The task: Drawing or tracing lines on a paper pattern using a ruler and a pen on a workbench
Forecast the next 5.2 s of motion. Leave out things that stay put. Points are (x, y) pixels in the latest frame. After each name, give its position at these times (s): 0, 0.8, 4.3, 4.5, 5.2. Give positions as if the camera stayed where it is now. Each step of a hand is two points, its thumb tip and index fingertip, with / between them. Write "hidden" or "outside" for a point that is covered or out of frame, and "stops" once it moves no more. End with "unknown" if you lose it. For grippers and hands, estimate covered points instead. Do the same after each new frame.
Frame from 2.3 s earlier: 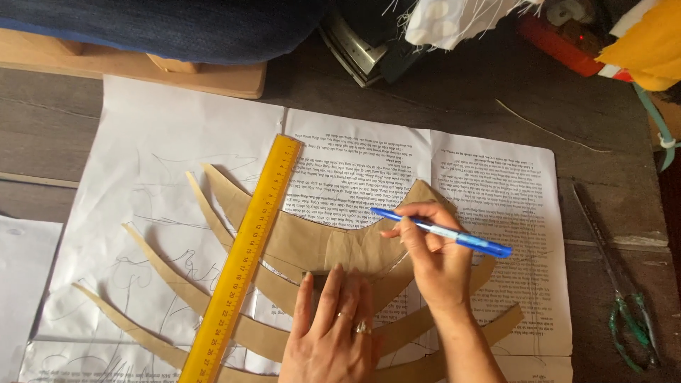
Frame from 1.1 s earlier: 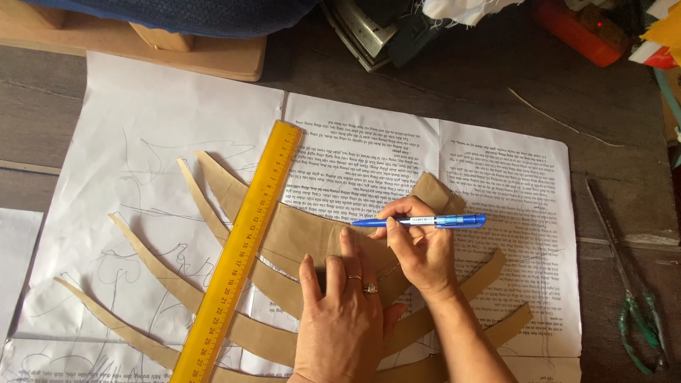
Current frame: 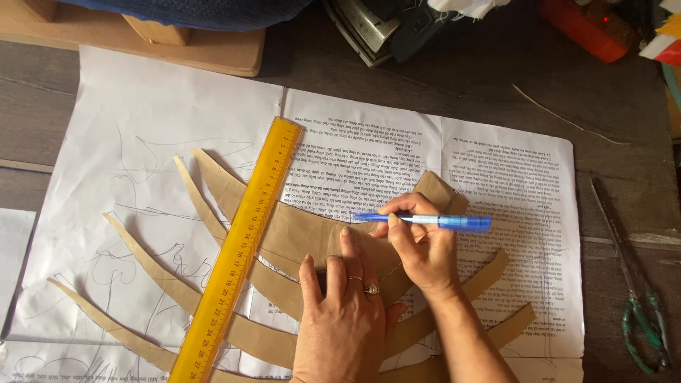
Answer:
blue ballpoint pen: (422, 220) outside (611, 375) outside outside
left hand: (400, 308)/(365, 248) (409, 320)/(409, 289) unknown
right hand: (390, 216)/(384, 214) outside (593, 365)/(596, 361) outside (613, 379)/(612, 382)

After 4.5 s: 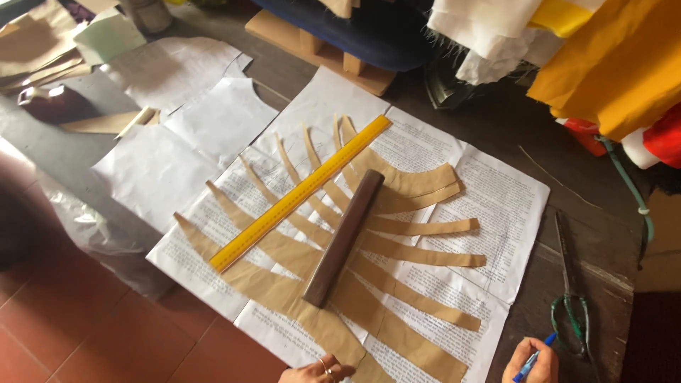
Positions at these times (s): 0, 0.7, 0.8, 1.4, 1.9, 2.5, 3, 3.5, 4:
blue ballpoint pen: (533, 359) (535, 356) (536, 356) (538, 357) (523, 374) (363, 309) (343, 264) (345, 259) (364, 272)
dark wooden weight bar: (344, 238) (344, 238) (344, 238) (344, 238) (344, 238) (344, 238) (344, 238) (343, 228) (360, 236)
left hand: outside/(353, 369) outside/(336, 373) outside/(335, 375) outside (258, 357)/(264, 342) (218, 292)/(230, 276) (251, 283)/(266, 264) (283, 259)/(307, 245) (287, 259)/(315, 247)
right hand: (530, 341)/(526, 346) (528, 340)/(527, 343) (528, 341)/(527, 343) (529, 343)/(532, 342) (518, 354)/(516, 335) (358, 290)/(353, 279) (327, 253)/(341, 246) (318, 257)/(355, 246) (339, 264)/(371, 259)

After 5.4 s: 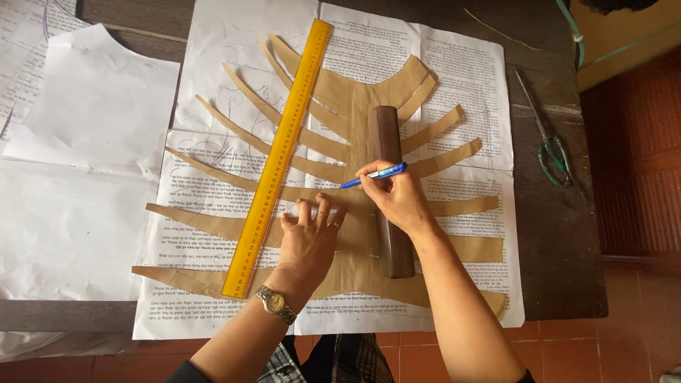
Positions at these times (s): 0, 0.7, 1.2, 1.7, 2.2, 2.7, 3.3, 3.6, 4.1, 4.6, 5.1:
blue ballpoint pen: (373, 176) (373, 173) (370, 173) (375, 170) (372, 156) (376, 152) (377, 135) (357, 125) (356, 122) (374, 124) (376, 125)
right hand: (357, 179)/(354, 177) (363, 180)/(358, 177) (357, 179)/(353, 176) (365, 177)/(360, 175) (362, 161)/(357, 158) (365, 159)/(361, 156) (365, 139)/(360, 135) (345, 127)/(344, 128) (344, 124)/(343, 125) (364, 127)/(363, 130) (364, 129)/(363, 132)

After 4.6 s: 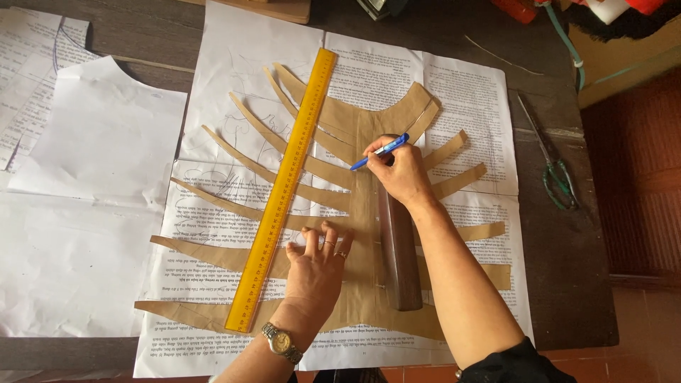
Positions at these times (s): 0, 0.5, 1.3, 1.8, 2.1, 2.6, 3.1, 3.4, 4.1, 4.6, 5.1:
blue ballpoint pen: (379, 152) (380, 153) (375, 148) (347, 129) (346, 125) (352, 142) (377, 198) (373, 202) (392, 242) (370, 309) (364, 306)
left hand: (326, 274)/(346, 230) (327, 273)/(348, 230) (329, 272)/(347, 230) (329, 273)/(348, 229) (331, 273)/(349, 228) (329, 272)/(345, 229) (325, 273)/(343, 238) (328, 271)/(346, 236) (308, 265)/(329, 235) (290, 359)/(317, 316) (298, 336)/(326, 295)
right hand: (368, 155)/(367, 157) (369, 157)/(367, 160) (364, 151)/(362, 154) (335, 132)/(337, 135) (333, 128)/(332, 130) (339, 143)/(339, 148) (363, 203)/(362, 198) (359, 205)/(359, 202) (380, 241)/(374, 240) (360, 310)/(358, 306) (358, 310)/(352, 305)

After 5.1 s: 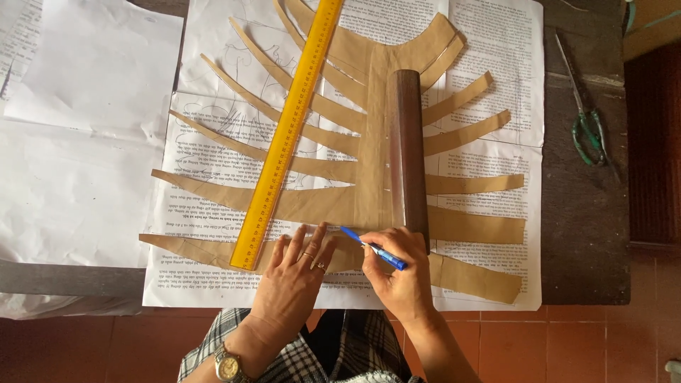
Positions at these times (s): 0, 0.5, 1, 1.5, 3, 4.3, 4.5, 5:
blue ballpoint pen: (373, 247) (386, 249) (463, 263) (413, 258) (168, 140) (182, 72) (188, 51) (222, 59)
left hand: (305, 277)/(334, 238) (306, 276)/(334, 238) (300, 321)/(312, 304) (216, 278)/(187, 244) (228, 267)/(216, 247) (232, 185)/(213, 154) (245, 163)/(228, 135) (247, 158)/(233, 126)
right hand: (367, 251)/(361, 245) (379, 248)/(374, 246) (458, 260)/(453, 253) (411, 254)/(403, 247) (162, 156)/(155, 156) (167, 73)/(165, 71) (170, 50)/(171, 48) (207, 58)/(204, 59)

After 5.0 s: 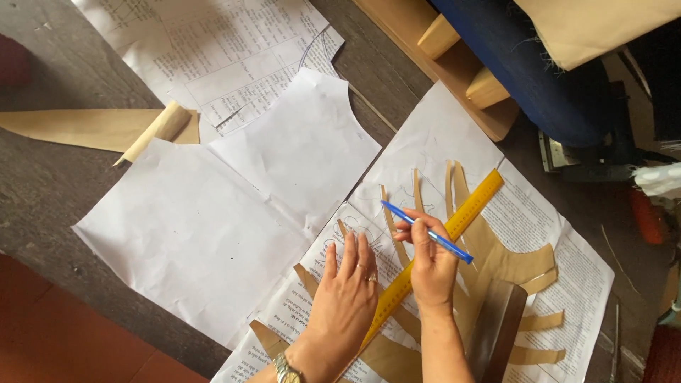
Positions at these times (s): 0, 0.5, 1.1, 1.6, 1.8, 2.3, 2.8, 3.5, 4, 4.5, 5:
blue ballpoint pen: (427, 231) (391, 245) (389, 245) (388, 242) (384, 240) (391, 250) (408, 275) (465, 300) (473, 275) (444, 228) (429, 213)
left hand: (372, 292)/(373, 255) (342, 284)/(351, 241) (343, 281)/(350, 235) (342, 277)/(350, 235) (341, 278)/(350, 234) (342, 281)/(351, 233) (338, 279)/(350, 234) (358, 273)/(356, 236) (384, 208)/(383, 175) (378, 242)/(392, 203) (376, 242)/(393, 199)
right hand: (418, 225)/(406, 214) (380, 242)/(372, 230) (378, 239)/(369, 230) (374, 236)/(367, 226) (373, 236)/(364, 226) (380, 245)/(370, 237) (394, 270)/(383, 262) (456, 293)/(442, 280) (464, 265)/(453, 247) (435, 218)/(428, 209) (421, 206)/(414, 197)

